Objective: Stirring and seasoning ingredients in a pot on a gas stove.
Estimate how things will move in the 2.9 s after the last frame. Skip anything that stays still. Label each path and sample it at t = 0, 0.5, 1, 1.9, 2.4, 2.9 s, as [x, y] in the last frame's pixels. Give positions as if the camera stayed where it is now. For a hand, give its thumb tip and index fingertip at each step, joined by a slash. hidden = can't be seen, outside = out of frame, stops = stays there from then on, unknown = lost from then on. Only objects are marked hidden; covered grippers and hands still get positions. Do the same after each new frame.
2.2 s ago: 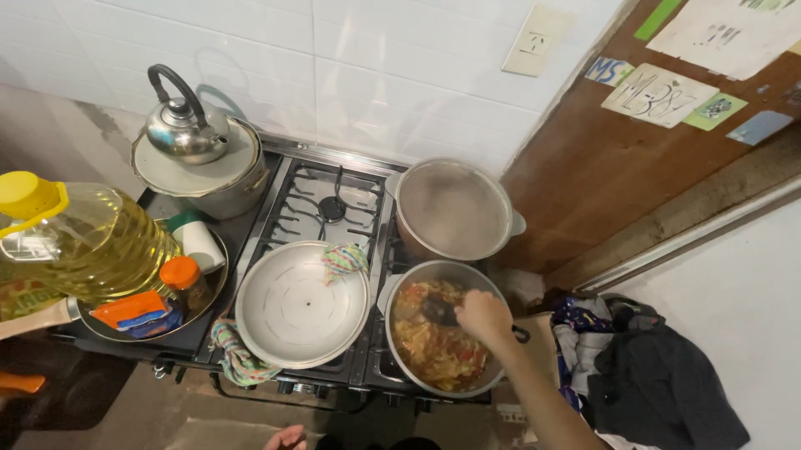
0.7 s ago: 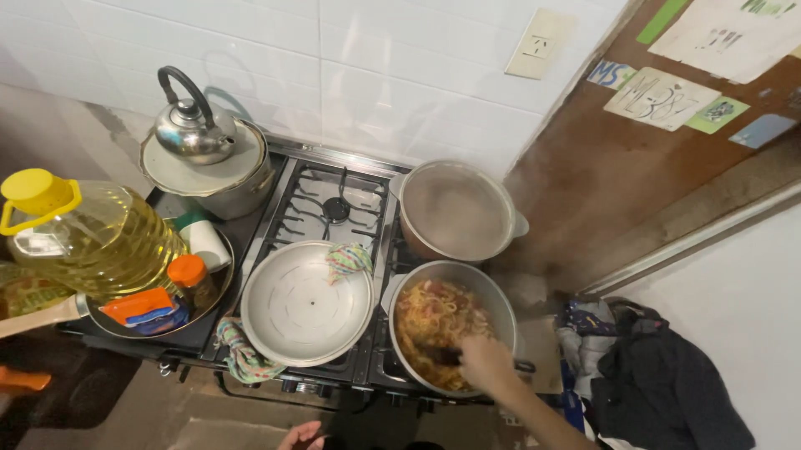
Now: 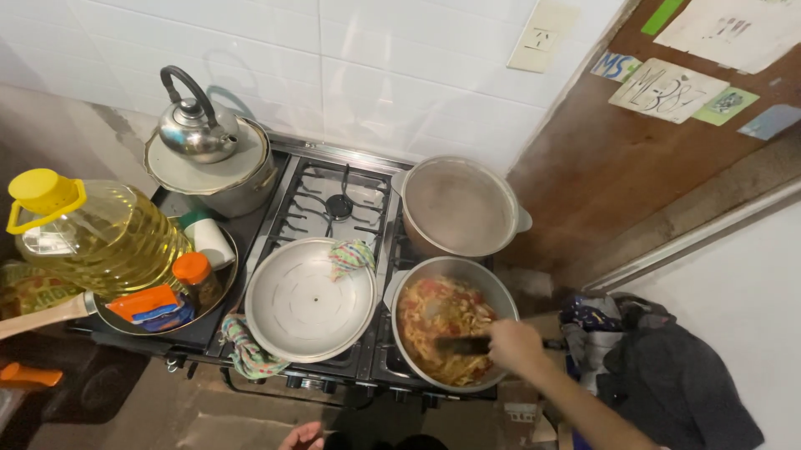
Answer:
black spatula: [482, 345] [475, 310] [466, 318] [490, 350] [469, 338] [461, 344]
left hand: [305, 424]/[317, 413] [312, 432]/[303, 418] [290, 424]/[302, 412] [303, 421]/[306, 409] [281, 430]/[298, 417] [295, 429]/[297, 418]
right hand: [488, 346]/[485, 341] [481, 321]/[484, 314] [484, 329]/[483, 321] [495, 355]/[504, 355] [471, 338]/[481, 345] [462, 345]/[482, 341]

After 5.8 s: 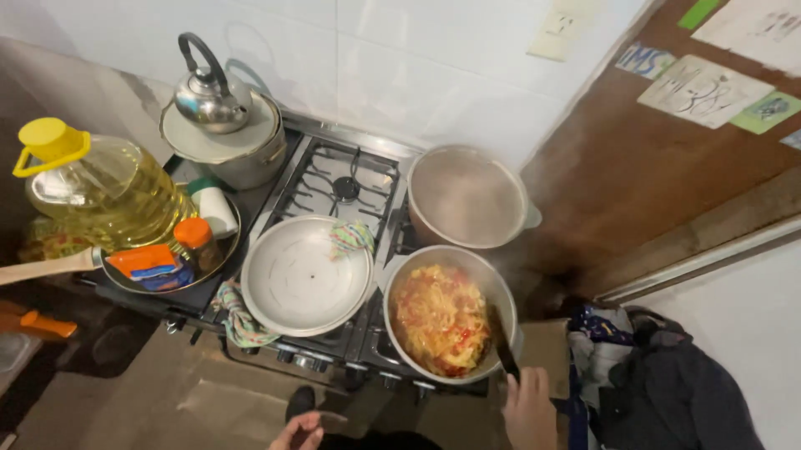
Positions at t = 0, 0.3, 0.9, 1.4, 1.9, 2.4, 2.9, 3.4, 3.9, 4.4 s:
black spatula: [503, 347] [502, 361] [343, 205] [354, 226] [364, 214] [534, 282] [550, 406] [530, 368] [565, 377] hidden
round metal pot lid with dark top: [307, 275] [307, 275] [307, 275] [307, 275] [305, 271] [410, 255] [434, 322] [448, 312] [452, 307] [452, 307]
multicolored striped kitchen cloth: [240, 320] [240, 320] [240, 320] [278, 321] [262, 290] [391, 293] [438, 370] [436, 369] [443, 378] [358, 351]
left hand: [321, 436]/[314, 421] [278, 379]/[262, 358] [252, 346]/[246, 315] [276, 339]/[284, 318] [252, 304]/[261, 300] [352, 290]/[362, 270] [381, 358]/[389, 346] [402, 360]/[406, 365] [395, 352]/[393, 352] [329, 367]/[348, 344]
right hand: [514, 376]/[520, 377] [506, 378]/[513, 382] [352, 229]/[359, 213] [350, 246]/[365, 234] [360, 239]/[372, 235] [510, 285]/[508, 287] [517, 406]/[522, 418] [491, 371]/[497, 378] [519, 373]/[523, 372] [388, 365]/[399, 336]

